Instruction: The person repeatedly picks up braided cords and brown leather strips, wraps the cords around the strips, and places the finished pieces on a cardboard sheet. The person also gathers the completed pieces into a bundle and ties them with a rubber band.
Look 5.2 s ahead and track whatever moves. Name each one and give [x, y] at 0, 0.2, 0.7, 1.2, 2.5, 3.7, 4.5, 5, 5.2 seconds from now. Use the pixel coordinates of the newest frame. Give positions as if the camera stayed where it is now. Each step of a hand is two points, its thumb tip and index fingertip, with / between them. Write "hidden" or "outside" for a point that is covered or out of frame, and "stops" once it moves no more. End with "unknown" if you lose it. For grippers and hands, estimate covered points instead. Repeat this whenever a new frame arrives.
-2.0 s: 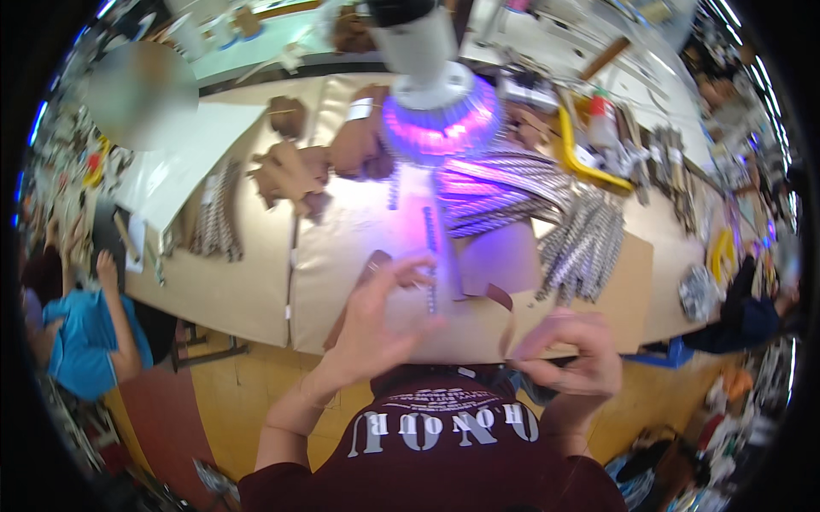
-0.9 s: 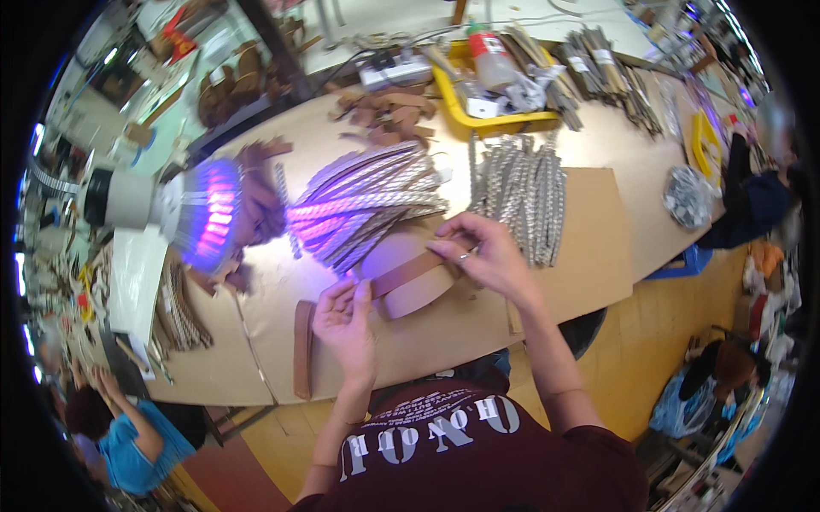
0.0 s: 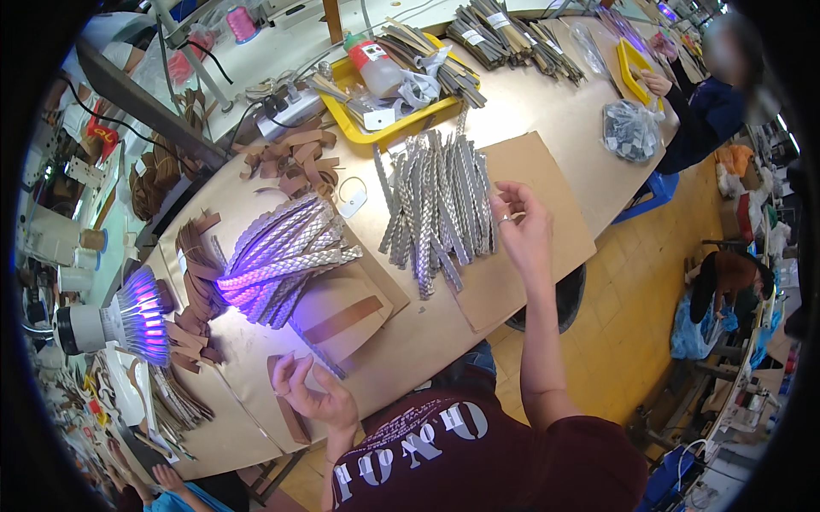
silver braided cord: hidden [468, 188] [468, 192] [313, 316] [306, 304] [342, 315] stops
left hand: [313, 365]/[308, 358] [306, 370]/[301, 363] [321, 375]/[320, 368] [263, 316]/[242, 280] [267, 321]/[233, 299] [366, 353]/[333, 336] [376, 353]/[337, 329] stops
right hand: [492, 198]/[497, 192] [478, 219]/[488, 204] [482, 225]/[483, 228] [376, 336]/[378, 335] [359, 310]/[345, 296] [337, 317]/[358, 320] stops

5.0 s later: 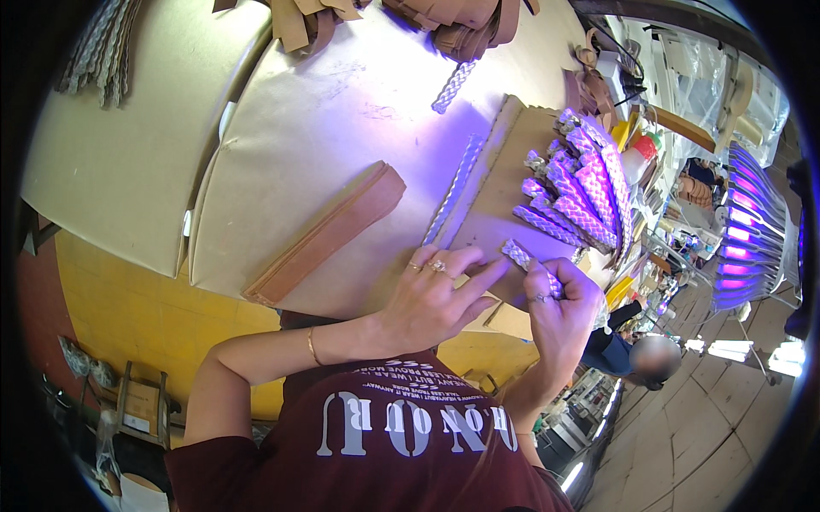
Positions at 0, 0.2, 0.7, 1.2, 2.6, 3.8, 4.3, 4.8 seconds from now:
brown leather strip: [518, 265] [518, 266] [520, 268] [513, 262] [521, 258] [501, 258] [523, 300] [606, 187]
silver braided cord: [530, 265] [536, 270] [534, 270] [516, 262] [474, 238] [454, 247] [504, 296] [600, 187]
left hand: [483, 302]/[504, 258] [493, 305]/[512, 259] [483, 295]/[501, 260] [468, 285]/[488, 255] [443, 306]/[492, 256] [442, 307]/[497, 268] [446, 309]/[503, 304] [566, 245]/[624, 169]
right hand: [532, 264]/[532, 278] [529, 261]/[531, 277] [551, 280]/[558, 293] [538, 272]/[542, 279] [528, 251]/[497, 249] [499, 237]/[482, 247] [563, 289]/[554, 292] [608, 198]/[610, 201]

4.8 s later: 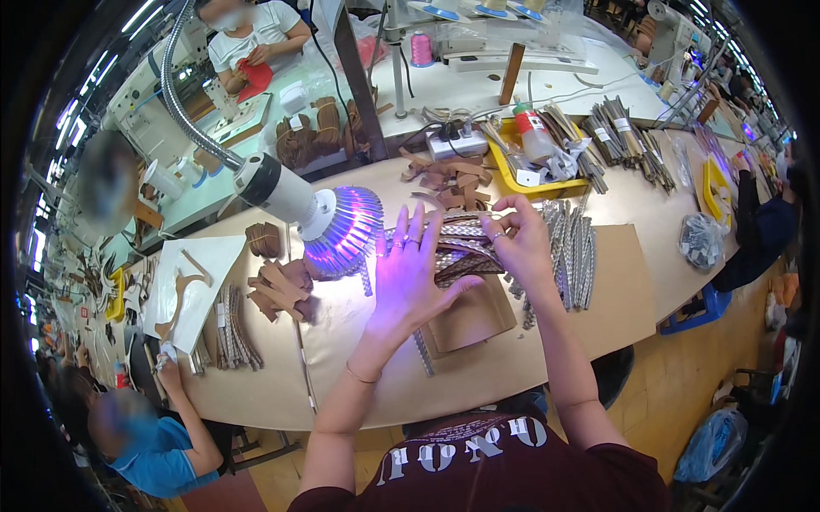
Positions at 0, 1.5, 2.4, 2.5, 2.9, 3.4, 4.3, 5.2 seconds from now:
silver braided cord: [459, 229] hidden [444, 249] [444, 249] [444, 249] [444, 249] hidden hidden
brown leather strip: hidden [370, 351] [430, 359] [449, 349] [461, 321] [467, 319] stops
silver braided cord: hidden hidden hidden hidden hidden [566, 246] [482, 258] [427, 251]
left hand: [480, 280]/[437, 212] [377, 352]/[373, 342] [392, 356]/[382, 352] [406, 349]/[397, 345] [416, 332]/[405, 321] [427, 375]/[423, 366] [449, 326]/[443, 308] [369, 308]/[356, 278]
right hand: [485, 218]/[499, 211] [403, 376]/[393, 338] [453, 371]/[455, 369] [482, 348]/[490, 352] [519, 296]/[529, 298] [571, 267]/[574, 271] [482, 262]/[482, 271] [440, 244]/[428, 215]

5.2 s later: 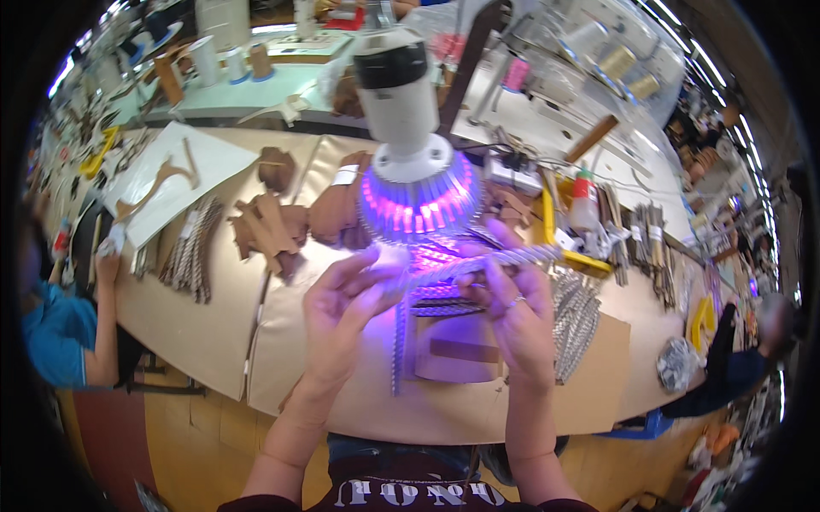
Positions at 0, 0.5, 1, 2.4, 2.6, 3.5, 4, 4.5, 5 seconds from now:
brown leather strip: [464, 351] [465, 350] [467, 350] [472, 366] [468, 365] [475, 357] [467, 356] stops
silver braided cord: [471, 265] [420, 324] [493, 348] [462, 351] [467, 352] [484, 353] [474, 353] [473, 353] [465, 357]
left hand: [377, 297]/[375, 257] [378, 380]/[384, 357] [452, 402]/[446, 367] [455, 408]/[462, 378] [455, 404]/[459, 375] [472, 401]/[452, 357] [472, 403]/[460, 355] [464, 406]/[456, 349] [453, 407]/[445, 349]
right hand: [491, 264]/[486, 228] [409, 280]/[385, 272] [498, 348]/[516, 362] [462, 345]/[486, 359] [463, 345]/[483, 359] [496, 353]/[521, 353] [483, 352]/[505, 358] [508, 355]/[512, 365] [493, 359]/[495, 372]

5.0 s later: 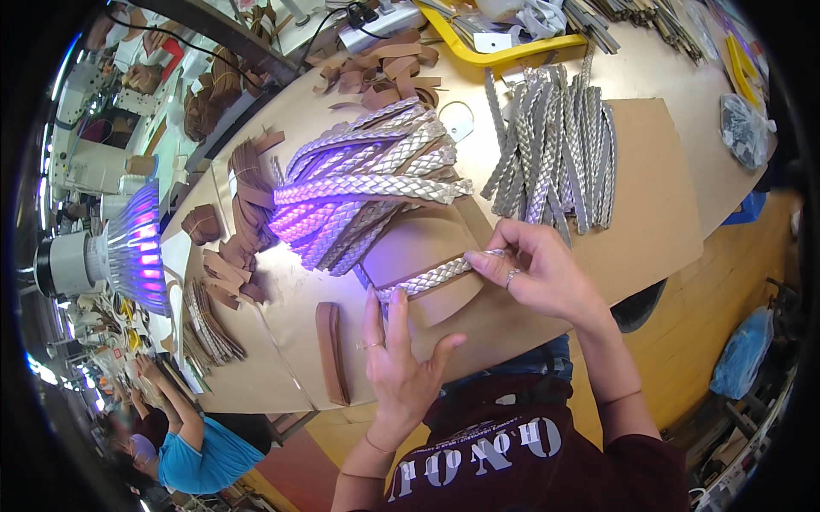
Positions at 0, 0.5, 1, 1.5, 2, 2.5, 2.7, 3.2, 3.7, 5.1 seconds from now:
brown leather strip: [429, 280] [402, 281] [414, 276] [429, 263] [419, 269] [420, 275] [419, 276] [426, 267] [425, 306] hidden
silver braided cord: [438, 275] [414, 282] [425, 276] [429, 275] [426, 273] [426, 279] [424, 281] [430, 271] [422, 296] hidden
left hand: [465, 334]/[399, 288] [455, 350]/[383, 308] [484, 336]/[424, 284] [484, 331]/[425, 282] [481, 333]/[421, 281] [481, 337]/[420, 289] [482, 339]/[420, 290] [477, 328]/[426, 285] [398, 320]/[345, 289] [414, 268]/[306, 226]
right hand: [473, 261]/[494, 267] [450, 271]/[469, 275] [453, 260]/[477, 257] [460, 260]/[478, 257] [461, 253]/[481, 259] [457, 254]/[473, 261] [454, 255]/[474, 266] [459, 250]/[475, 252] [452, 256]/[460, 260] [444, 222]/[356, 108]

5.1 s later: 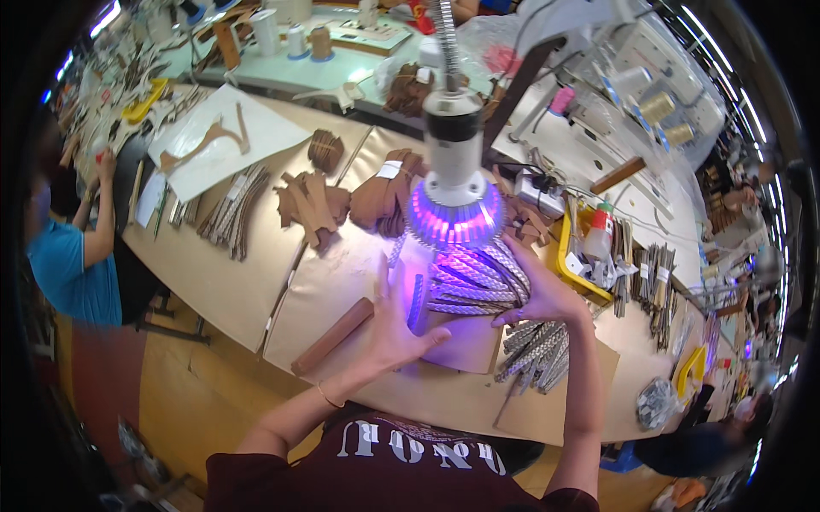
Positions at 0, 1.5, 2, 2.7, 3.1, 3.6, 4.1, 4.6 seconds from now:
bundle of braided leather pieces: [477, 279] [394, 278] [390, 305] [379, 317] [380, 329] [389, 339] [400, 341] [410, 344]
thin rubber band: [527, 283] [527, 283] [527, 283] [527, 283] [525, 280] [524, 277] [567, 284] [483, 341]
left hand: [462, 335]/[424, 255] [389, 272]/[419, 257] [393, 327]/[418, 282] [364, 314]/[391, 285] [345, 318]/[395, 294] [357, 324]/[407, 308] [379, 330]/[426, 316] [401, 360]/[448, 333]
right hand: [496, 327]/[508, 234] [410, 335]/[433, 264] [432, 335]/[444, 311] [407, 322]/[416, 316] [530, 277]/[539, 274] [525, 275]/[535, 275] [570, 274]/[574, 272] [472, 352]/[483, 327]

